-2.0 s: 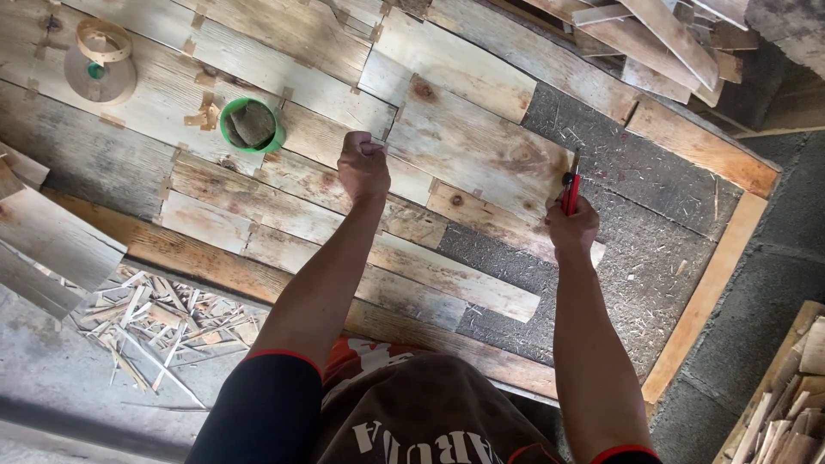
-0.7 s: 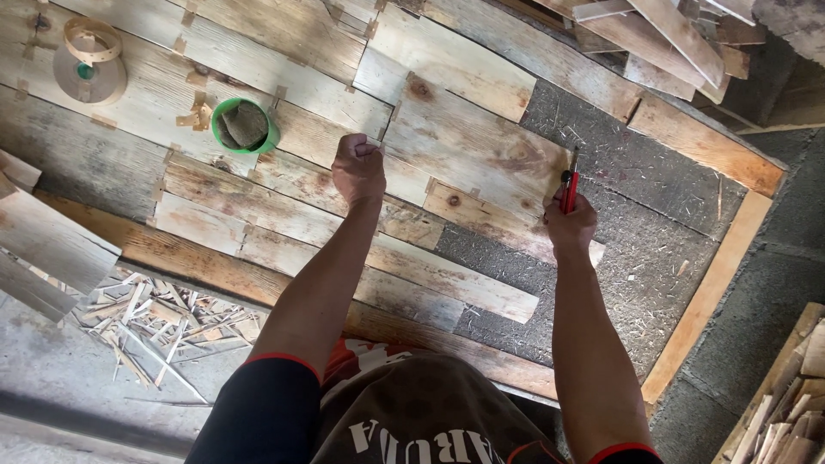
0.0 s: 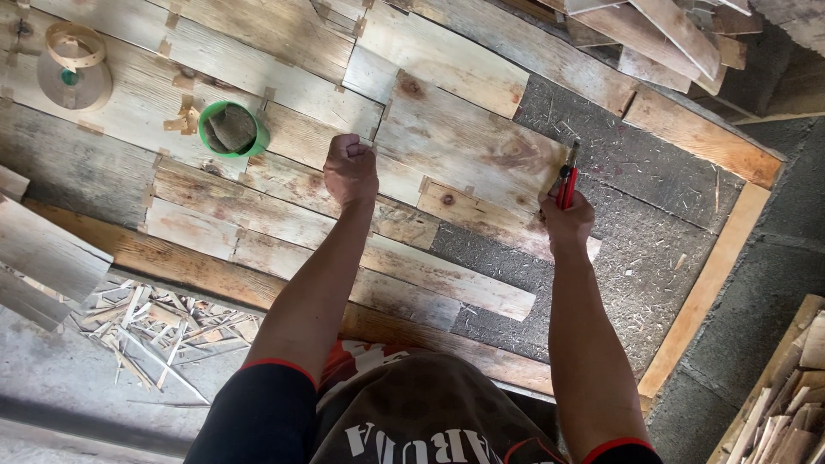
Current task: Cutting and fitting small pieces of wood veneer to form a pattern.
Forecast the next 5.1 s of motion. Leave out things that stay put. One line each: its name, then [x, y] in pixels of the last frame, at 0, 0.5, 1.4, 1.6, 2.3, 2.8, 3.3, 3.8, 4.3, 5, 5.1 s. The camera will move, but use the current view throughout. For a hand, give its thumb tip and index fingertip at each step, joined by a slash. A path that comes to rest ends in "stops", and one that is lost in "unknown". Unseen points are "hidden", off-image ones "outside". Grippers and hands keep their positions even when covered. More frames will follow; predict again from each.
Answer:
red utility knife: [567, 183] [570, 185] [572, 187] [570, 186] [567, 185] [568, 183] [486, 165] [401, 151] [401, 148] stops
left hand: [372, 149]/[360, 138] [372, 149]/[360, 139] [372, 149]/[359, 138] [372, 149]/[359, 139] [371, 149]/[359, 139] [370, 148]/[357, 138] [371, 144]/[356, 133] [360, 144]/[348, 128] [363, 141]/[348, 125] [359, 148]/[346, 134] [364, 153]/[351, 141]
right hand: [540, 195]/[548, 197] [540, 195]/[550, 197] [541, 194]/[553, 197] [544, 192]/[550, 199] [544, 191]/[547, 200] [545, 188]/[546, 197] [491, 171]/[487, 162] [412, 157]/[416, 152] [420, 156]/[418, 149] [413, 149]/[417, 145] [412, 148]/[414, 144]

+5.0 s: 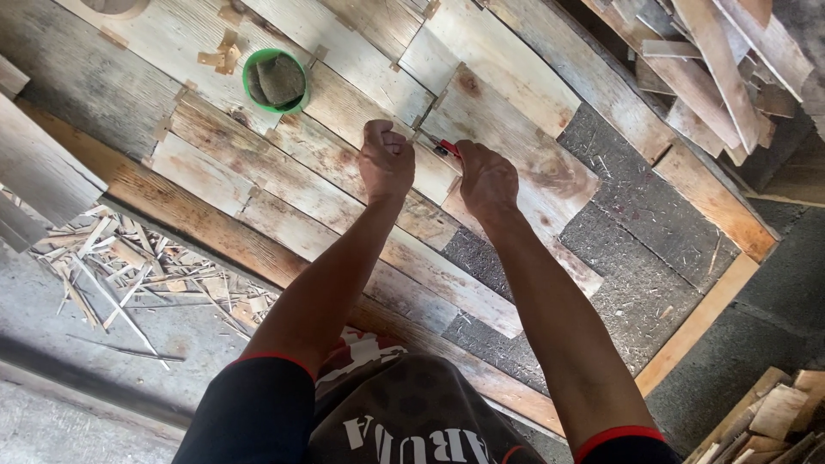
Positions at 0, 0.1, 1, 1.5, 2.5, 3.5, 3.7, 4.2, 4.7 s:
red utility knife: [447, 148] [448, 148] [557, 187] [639, 361] [639, 300] [631, 287] [631, 287] [635, 297] [621, 305]
wide knotted veneer piece: [511, 150] [511, 150] [559, 199] [589, 347] [623, 344] [629, 347] [628, 345] stops
left hand: [401, 142]/[391, 125] [405, 149]/[395, 134] [517, 203]/[517, 197] [576, 319]/[576, 310] [550, 384]/[575, 359] [555, 392]/[578, 359] [552, 383]/[580, 357] [552, 376]/[577, 352] [552, 376]/[578, 349]
right hand: [459, 155]/[462, 153] [460, 154]/[462, 152] [560, 206]/[559, 185] [629, 374]/[643, 359] [631, 318]/[650, 299] [621, 316]/[640, 287] [626, 317]/[642, 286] [622, 324]/[644, 296] [610, 333]/[627, 305]

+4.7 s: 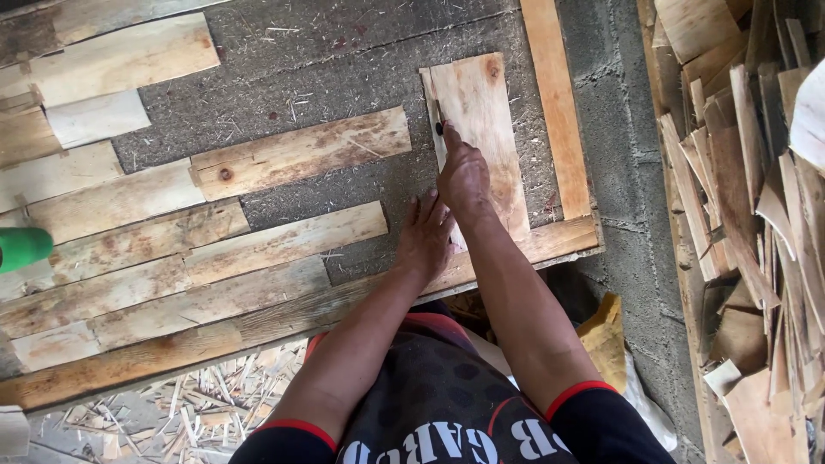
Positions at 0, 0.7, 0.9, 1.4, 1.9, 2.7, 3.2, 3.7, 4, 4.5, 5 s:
red utility knife: [442, 130] [447, 158] [448, 165] [451, 182] [453, 189] [461, 225] [466, 240] [521, 247] [541, 224] [560, 227] [605, 241]
wide knotted veneer piece: [476, 151] [475, 151] [476, 146] [476, 145] [475, 144] [476, 146] [480, 144] [483, 146] [480, 142] [492, 140] [515, 131]
thin veneer strip: hidden hidden hidden hidden hidden hidden [440, 144] [442, 147] [439, 141] [440, 135] [430, 129]
left hand: [457, 246]/[454, 203] [454, 246]/[456, 200] [455, 245]/[456, 202] [452, 243]/[454, 202] [453, 245]/[448, 197] [454, 247]/[450, 201] [457, 248]/[449, 199] [456, 232]/[451, 198] [465, 218]/[441, 199] [461, 213]/[443, 205] [450, 209]/[444, 214]
right hand: [463, 161]/[452, 123] [464, 187]/[459, 153] [466, 197]/[461, 160] [467, 208]/[462, 177] [477, 213]/[468, 184] [483, 257]/[470, 220] [480, 266]/[474, 236] [518, 262]/[530, 246] [527, 235]/[541, 232] [541, 221]/[547, 224] [583, 232]/[589, 235]

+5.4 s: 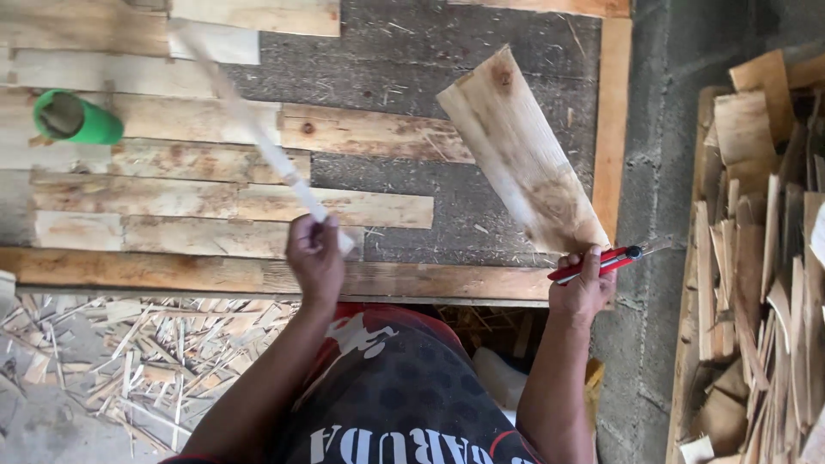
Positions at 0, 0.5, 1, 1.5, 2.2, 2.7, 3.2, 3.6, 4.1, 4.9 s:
red utility knife: [603, 263] [429, 163] [381, 112] [373, 78] [348, 38] [397, 43] [370, 53] [307, 47] stops
wide knotted veneer piece: [525, 160] [393, 128] [387, 126] [408, 126] [410, 135] [407, 122] [407, 122] [397, 120] [403, 119] [397, 105]
thin veneer strip: [264, 139] [121, 367] hidden hidden hidden hidden hidden hidden hidden hidden
left hand: [334, 219]/[329, 221] [202, 355]/[203, 363] [195, 345]/[192, 357] [222, 161]/[215, 156] [249, 109]/[235, 85] stops
right hand: [596, 248]/[597, 250] [483, 147]/[487, 149] [465, 116]/[467, 117] [481, 108]/[483, 106] [475, 101]/[477, 100] [506, 97]/[516, 99] [493, 106]/[524, 72] [424, 121]/[493, 88] [435, 121]/[476, 118] [441, 101]/[467, 92]

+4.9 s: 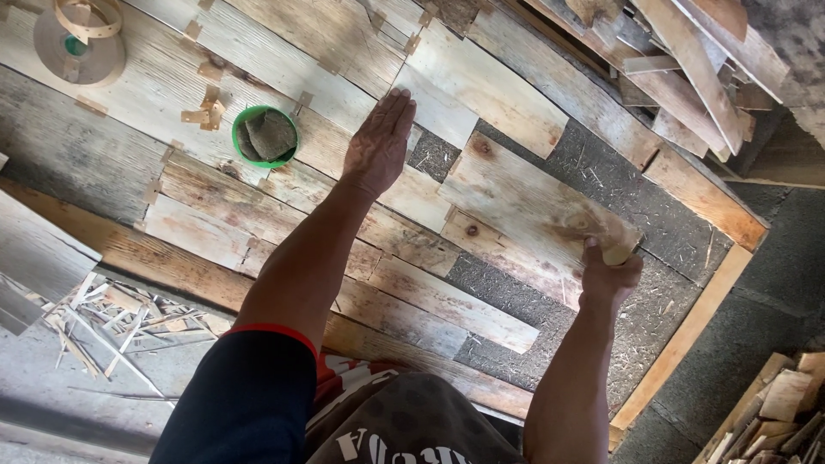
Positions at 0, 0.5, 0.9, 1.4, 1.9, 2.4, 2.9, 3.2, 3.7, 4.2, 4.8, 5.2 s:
wide knotted veneer piece: [538, 206] [529, 204] [536, 202] [538, 203] [524, 193] [522, 192] [508, 182] [504, 183] [500, 182] [514, 188] stops
left hand: [398, 133]/[410, 98] [399, 132]/[409, 98] [422, 137]/[409, 95] [440, 140]/[417, 87] [440, 131]/[417, 85] [396, 133]/[408, 104] [396, 134]/[411, 106] [408, 130]/[410, 106] [429, 156]/[411, 109] [433, 160]/[413, 115] stops
right hand: [590, 244]/[616, 252] [583, 238]/[598, 242] [595, 238]/[613, 246] [598, 238]/[610, 239] [582, 225]/[595, 229] [580, 224]/[594, 228] [566, 209]/[585, 214] [562, 211]/[579, 213] [564, 211]/[609, 215] [454, 155]/[480, 108] [458, 153]/[473, 119] [457, 156]/[473, 124]

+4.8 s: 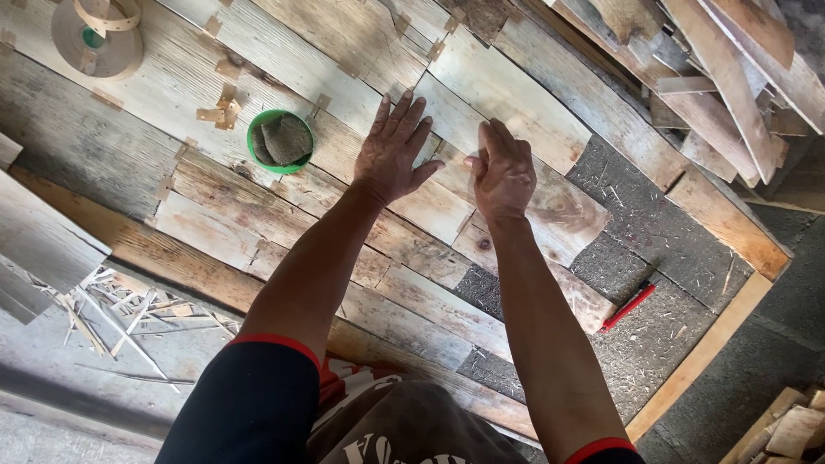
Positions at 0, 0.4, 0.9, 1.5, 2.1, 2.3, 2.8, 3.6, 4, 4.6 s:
red utility knife: [628, 307] [628, 307] [628, 307] [628, 307] [628, 307] [628, 307] [628, 307] [628, 307] [638, 288] [615, 279]
left hand: [444, 164]/[426, 118] [444, 165]/[425, 118] [444, 163]/[424, 116] [426, 138]/[426, 119] [448, 172]/[439, 112] [450, 171]/[438, 110] [449, 168]/[438, 107] [433, 154]/[459, 133] [430, 154]/[458, 130] [424, 154]/[459, 133]
right hand: [467, 158]/[485, 124] [466, 161]/[484, 129] [464, 158]/[485, 129] [471, 154]/[481, 132] [469, 156]/[481, 143] [482, 174]/[484, 140] [475, 176]/[485, 135] [513, 194]/[510, 160] [614, 276]/[639, 288] [589, 272]/[605, 263]

